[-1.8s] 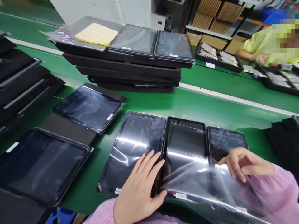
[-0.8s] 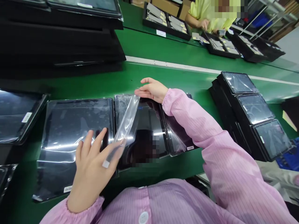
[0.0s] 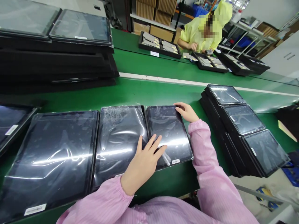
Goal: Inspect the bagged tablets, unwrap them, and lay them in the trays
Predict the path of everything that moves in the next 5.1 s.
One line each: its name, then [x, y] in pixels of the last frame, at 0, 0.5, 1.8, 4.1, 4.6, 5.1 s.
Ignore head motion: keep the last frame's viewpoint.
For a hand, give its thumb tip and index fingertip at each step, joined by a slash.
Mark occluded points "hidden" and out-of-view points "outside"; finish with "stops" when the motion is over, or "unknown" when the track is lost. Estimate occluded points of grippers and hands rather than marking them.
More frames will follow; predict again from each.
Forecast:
tablet in clear plastic bag: [54, 159] [54, 159] [54, 159] hidden [134, 140] [132, 140]
left hand: [152, 153]/[164, 146] [163, 155]/[163, 156] [152, 149]/[159, 136] unknown
right hand: [175, 108]/[171, 107] [181, 116]/[184, 118] [170, 100]/[162, 95] [150, 147]/[153, 139] [149, 151]/[147, 139] [145, 150]/[149, 140]

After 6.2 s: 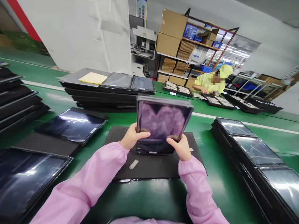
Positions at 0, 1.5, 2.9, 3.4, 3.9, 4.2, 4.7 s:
tablet in clear plastic bag: [161, 126] [166, 131] [159, 131] [159, 133] [159, 131] [172, 136] [152, 162]
tablet in clear plastic bag: hidden [171, 132] [164, 131] [165, 133] [165, 132] [178, 136] [156, 159]
tablet in clear plastic bag: hidden [176, 133] [169, 131] [169, 134] [170, 132] [182, 135] [161, 154]
right hand: [163, 139]/[165, 138] [154, 152]/[180, 124] [155, 159]/[171, 125] [148, 171]/[173, 122] [147, 164]/[172, 123] [164, 147]/[187, 137] [161, 173]/[153, 168]

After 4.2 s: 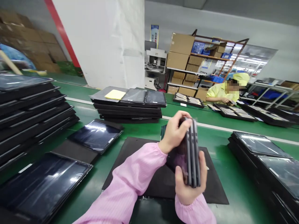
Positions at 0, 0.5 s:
tablet in clear plastic bag: [186, 152] [166, 179]
tablet in clear plastic bag: [192, 152] [170, 176]
tablet in clear plastic bag: [197, 152] [174, 171]
left hand: [191, 121]/[191, 121] [154, 175]/[165, 159]
right hand: [177, 163]/[202, 154] [174, 193]/[166, 185]

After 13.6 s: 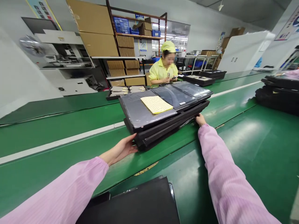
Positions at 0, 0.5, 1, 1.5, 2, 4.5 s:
stack of black trays with grey and dark tablets: [166, 115] [171, 119] [178, 123] [191, 123] stops
yellow sticker sheet: [156, 104] [156, 104] [156, 104] [177, 106] [159, 119] [53, 149]
left hand: [136, 134]/[143, 137] [130, 133]/[140, 134] [148, 147]/[155, 147] [138, 148]/[137, 141] unknown

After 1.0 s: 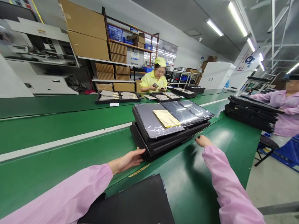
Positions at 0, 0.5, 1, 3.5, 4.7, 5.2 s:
stack of black trays with grey and dark tablets: [171, 128] [181, 127] stops
yellow sticker sheet: [166, 118] [168, 115] [149, 135] [44, 153] stops
left hand: [144, 148]/[148, 150] [140, 147]/[134, 143] outside/[62, 209] unknown

